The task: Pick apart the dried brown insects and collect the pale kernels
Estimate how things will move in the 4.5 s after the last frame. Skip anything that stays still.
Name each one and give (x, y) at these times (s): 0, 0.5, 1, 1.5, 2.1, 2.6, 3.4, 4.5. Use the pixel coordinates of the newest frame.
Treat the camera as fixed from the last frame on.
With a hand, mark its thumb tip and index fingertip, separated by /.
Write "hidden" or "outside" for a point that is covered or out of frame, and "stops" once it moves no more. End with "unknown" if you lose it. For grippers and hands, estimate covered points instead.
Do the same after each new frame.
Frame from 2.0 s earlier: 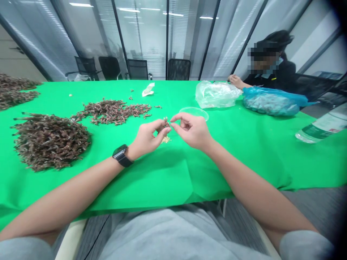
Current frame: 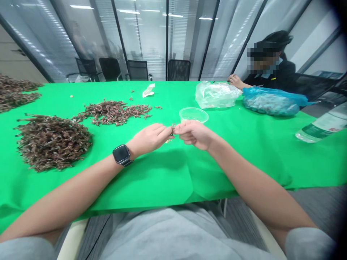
dried brown insect: (173, 130) (169, 125) (171, 130) (168, 125) stops
right hand: (172, 132)/(181, 134) (172, 128)/(172, 129) (172, 131)/(178, 132) (171, 128)/(171, 128) (170, 127)/(175, 131) (168, 128)/(174, 130) (171, 127)/(172, 129) (171, 129)/(171, 130)

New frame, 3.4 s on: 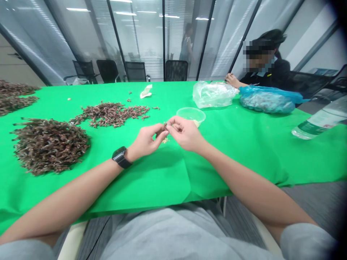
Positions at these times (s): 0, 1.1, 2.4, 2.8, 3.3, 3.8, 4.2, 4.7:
right hand: (168, 127)/(170, 130) (168, 129)/(168, 131) (169, 127)/(175, 135) (168, 126)/(167, 130) (169, 129)/(168, 128) (170, 129)/(167, 131) (169, 128)/(168, 130) (168, 125)/(168, 127)

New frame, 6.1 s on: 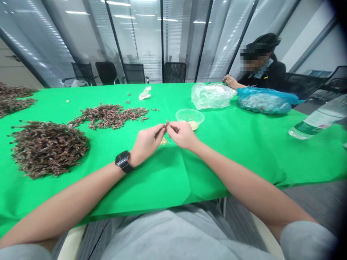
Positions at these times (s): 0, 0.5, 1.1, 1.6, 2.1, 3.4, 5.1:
dried brown insect: (166, 126) (166, 126) (166, 127) (158, 125) (77, 135) hidden hidden
left hand: (165, 132)/(167, 130) (165, 132)/(167, 128) (165, 133)/(168, 129) (157, 130)/(159, 128) (72, 137)/(71, 137) (57, 136)/(59, 139) (58, 138)/(59, 143)
right hand: (167, 128)/(171, 136) (167, 127)/(169, 135) (167, 129)/(167, 135) (167, 130)/(166, 137) (166, 131)/(167, 138) (165, 135)/(165, 142) (165, 136)/(165, 143)

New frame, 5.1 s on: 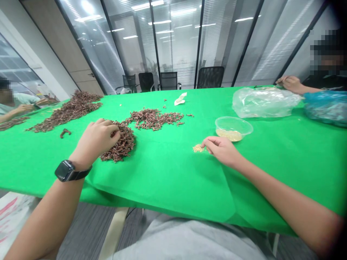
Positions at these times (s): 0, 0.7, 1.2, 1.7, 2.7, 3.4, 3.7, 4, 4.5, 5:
left hand: (121, 132)/(120, 136) (125, 134)/(120, 136) (127, 135)/(122, 136) (141, 145)/(142, 148) (125, 131)/(125, 128) (121, 137)/(122, 135) (123, 136)/(124, 136) (123, 135)/(124, 134) stops

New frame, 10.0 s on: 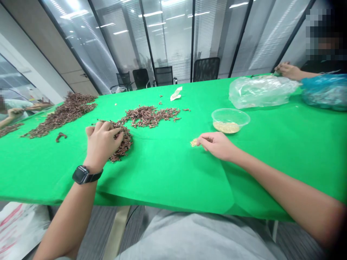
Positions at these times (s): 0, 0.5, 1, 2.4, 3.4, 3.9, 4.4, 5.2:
left hand: (123, 133)/(122, 133) (130, 130)/(132, 130) (123, 134)/(122, 131) (119, 133)/(123, 133) (118, 135)/(122, 133) (121, 141)/(121, 139) (121, 140)/(122, 135) (154, 133)/(154, 130)

